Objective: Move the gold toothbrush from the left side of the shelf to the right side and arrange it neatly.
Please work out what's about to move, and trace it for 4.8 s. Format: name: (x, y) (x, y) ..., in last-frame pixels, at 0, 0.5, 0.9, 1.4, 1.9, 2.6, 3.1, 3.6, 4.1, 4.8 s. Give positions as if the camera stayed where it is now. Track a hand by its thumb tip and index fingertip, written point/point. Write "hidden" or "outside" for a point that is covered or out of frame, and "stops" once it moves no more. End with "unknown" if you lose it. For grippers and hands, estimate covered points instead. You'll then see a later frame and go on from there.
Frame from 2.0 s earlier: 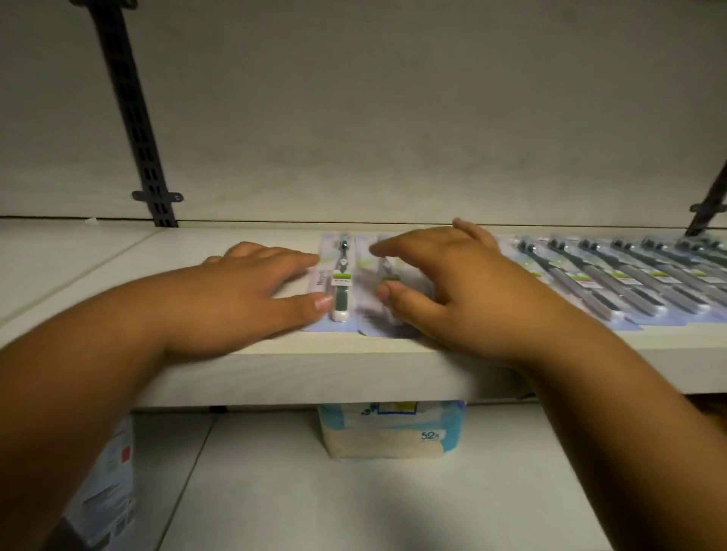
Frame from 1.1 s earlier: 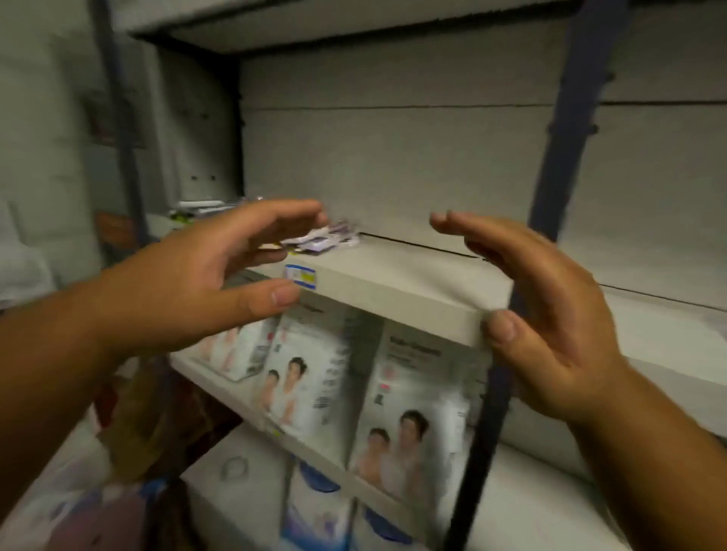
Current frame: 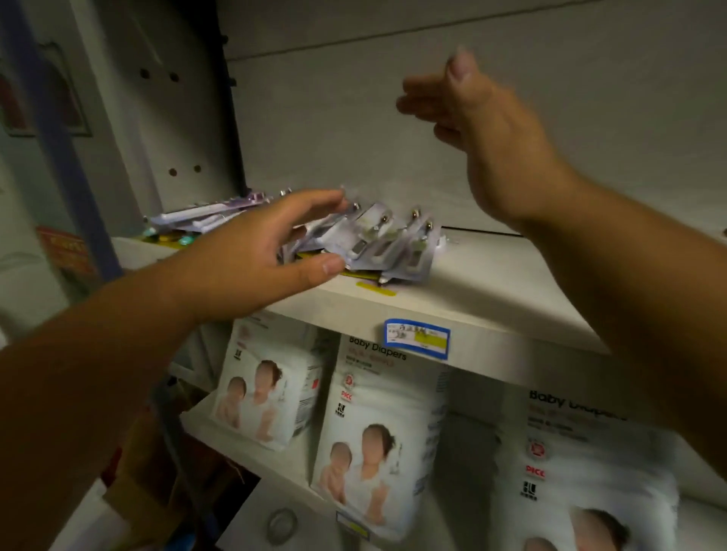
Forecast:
gold toothbrush in lavender Niepoth pack: (418, 252) (418, 252) (418, 252) (430, 241) (404, 168) (362, 138) (375, 134) (367, 108) hidden hidden
gold toothbrush in lavender Niepoth pack: (391, 244) (391, 244) (391, 244) (391, 244) (391, 244) (399, 254) (438, 241) (474, 139) hidden hidden
left hand: (351, 254)/(349, 183) (350, 227)/(373, 213) (363, 236)/(393, 227) (361, 233)/(390, 218) (399, 193)/(407, 184) (376, 175)/(374, 157) (382, 189)/(379, 158) (382, 166)/(379, 144) outside unknown
right hand: (458, 64)/(406, 90) (424, 220)/(440, 249) (428, 224)/(438, 249) (443, 231)/(439, 241) (428, 168)/(419, 172) (388, 235)/(416, 250) (423, 223)/(439, 242) (471, 174)/(523, 110) unknown

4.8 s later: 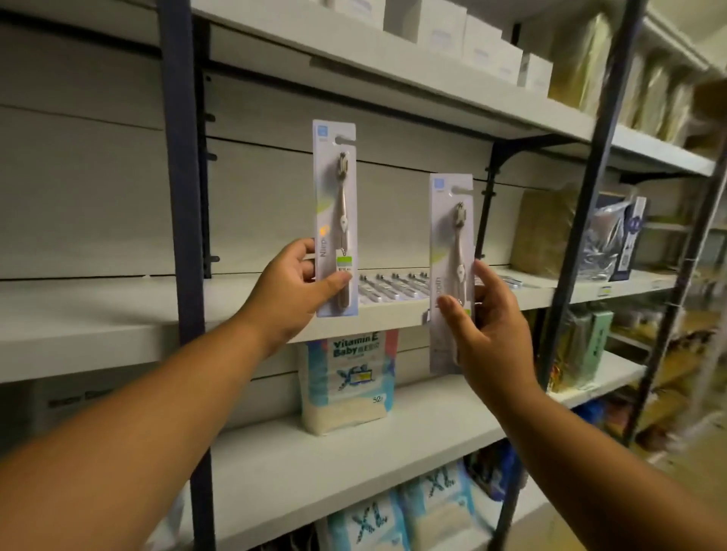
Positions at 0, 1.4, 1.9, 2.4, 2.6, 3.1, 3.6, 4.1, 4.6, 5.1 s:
gold toothbrush in lavender Niepoth pack: (336, 218) (271, 266) (271, 279) (279, 278) (275, 281) (277, 289) (299, 289) (308, 288) stops
gold toothbrush in lavender Niepoth pack: (452, 273) (330, 274) (326, 269) (321, 279) (314, 284) (313, 281) (326, 284) (331, 287) stops
left hand: (344, 276)/(336, 252) (268, 277)/(273, 252) (274, 285)/(277, 277) (278, 289)/(278, 296) (278, 289)/(276, 291) (271, 292)/(270, 296) (295, 297)/(289, 284) (306, 297)/(296, 286) (310, 281)/(291, 263) (290, 267)/(262, 229)
right hand: (446, 304)/(473, 258) (308, 284)/(308, 292) (314, 298)/(298, 304) (306, 296)/(310, 305) (298, 291)/(305, 302) (298, 292)/(296, 295) (310, 289)/(302, 286) (314, 285)/(305, 286) (316, 250)/(308, 260) (336, 214)/(290, 208)

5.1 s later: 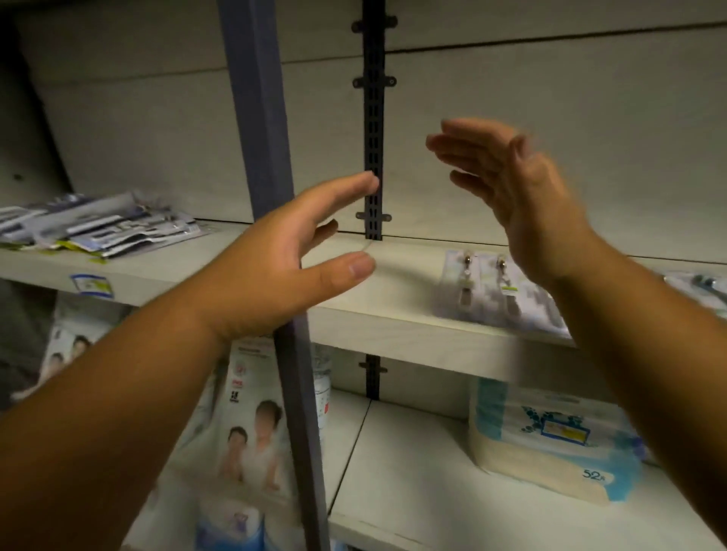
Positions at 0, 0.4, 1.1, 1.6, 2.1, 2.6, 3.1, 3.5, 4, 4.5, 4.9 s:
gold toothbrush in yellow-edged JING PAI pack: hidden hidden hidden hidden hidden hidden hidden hidden hidden (92, 191) (114, 201)
left hand: (375, 251)/(368, 176) outside outside outside (57, 185)/(94, 154) (77, 184)/(92, 188) (25, 159)/(50, 167) (31, 216)/(70, 202) (41, 214)/(60, 191) (64, 246)/(70, 193) (22, 192)/(33, 159)
right hand: (506, 132)/(440, 135) outside outside (17, 112)/(14, 131) (121, 145)/(148, 170) (141, 236)/(177, 253) (156, 220)/(168, 243) (173, 209)/(175, 234) (167, 196)/(174, 222) (92, 178)/(99, 197) (117, 184)/(110, 188)

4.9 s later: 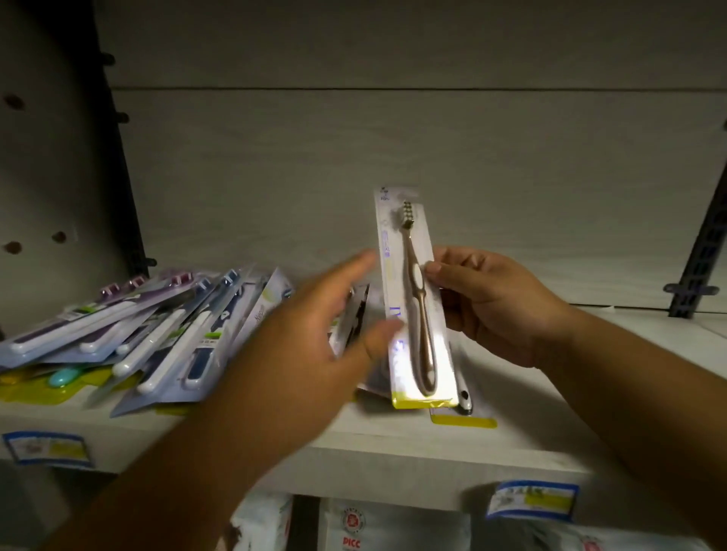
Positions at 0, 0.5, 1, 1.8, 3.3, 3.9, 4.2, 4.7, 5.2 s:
gold toothbrush in yellow-edged JING PAI pack: (416, 298) (516, 244) (506, 256) (463, 234) hidden outside outside outside outside
gold toothbrush in lavender Niepoth pack: hidden hidden (364, 304) (340, 231) hidden outside outside outside outside
gold toothbrush in lavender Niepoth pack: (380, 347) (380, 347) (393, 325) (375, 347) hidden hidden hidden hidden hidden
left hand: (398, 318)/(386, 238) (428, 362)/(356, 304) (401, 349)/(350, 314) (274, 294)/(287, 258) unknown
right hand: (428, 268)/(400, 273) (540, 246)/(534, 245) (530, 251)/(531, 259) (486, 225)/(468, 226) unknown

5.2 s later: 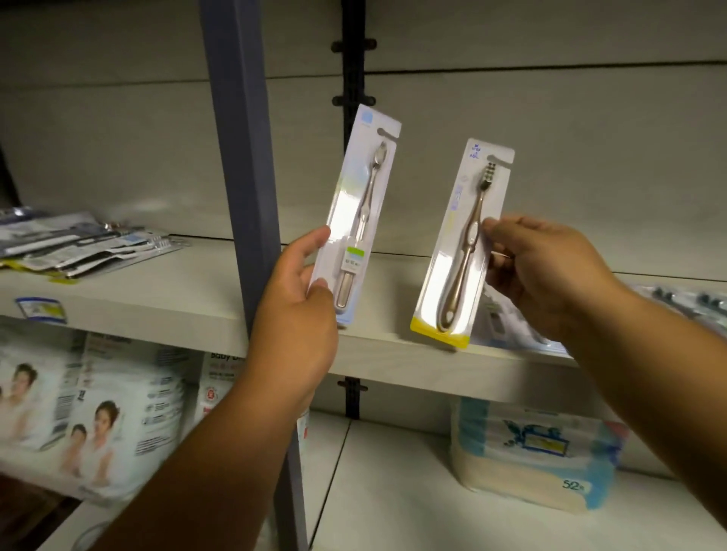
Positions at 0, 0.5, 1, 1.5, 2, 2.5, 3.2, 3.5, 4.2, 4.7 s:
gold toothbrush in yellow-edged JING PAI pack: (462, 243) (413, 256) (394, 296) (395, 301) (405, 299) (405, 300) (403, 300) (402, 300) hidden hidden
gold toothbrush in lavender Niepoth pack: (357, 216) (351, 237) (367, 278) (371, 279) (374, 278) (381, 279) (386, 281) (386, 280) hidden hidden
left hand: (325, 275)/(332, 221) (346, 288)/(344, 253) (356, 298)/(368, 264) (366, 303)/(382, 277) (388, 305)/(409, 285) (388, 309)/(405, 298) (381, 311)/(398, 301) (379, 312)/(393, 281) unknown
right hand: (483, 227)/(469, 230) (432, 236)/(424, 237) (402, 269)/(403, 274) (406, 296)/(396, 280) (411, 292)/(406, 278) (418, 286)/(407, 276) (430, 282)/(421, 298) (429, 278)/(429, 294) outside outside

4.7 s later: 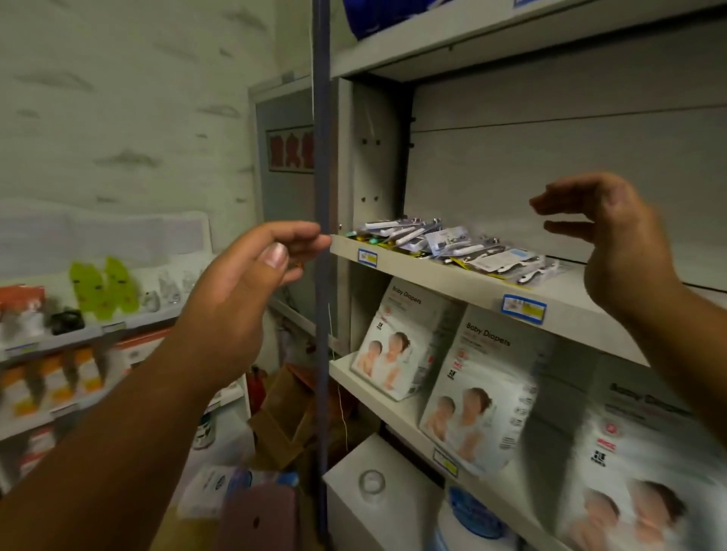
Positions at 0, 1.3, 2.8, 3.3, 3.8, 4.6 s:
gold toothbrush in lavender Niepoth pack: (500, 260) (492, 259) (604, 230) (594, 236) (589, 238) (565, 227)
gold toothbrush in lavender Niepoth pack: hidden hidden (474, 242) (471, 233) (475, 236) (497, 208)
left hand: (279, 246)/(316, 232) (491, 271)/(505, 250) (488, 256)/(477, 240) (474, 229)/(464, 240) (465, 243)/(470, 238) (473, 240)/(493, 226)
right hand: (587, 200)/(549, 194) (575, 187)/(555, 206) (606, 216)/(598, 220) (598, 221)/(585, 226) (596, 220)/(584, 228) (576, 206)/(556, 209)

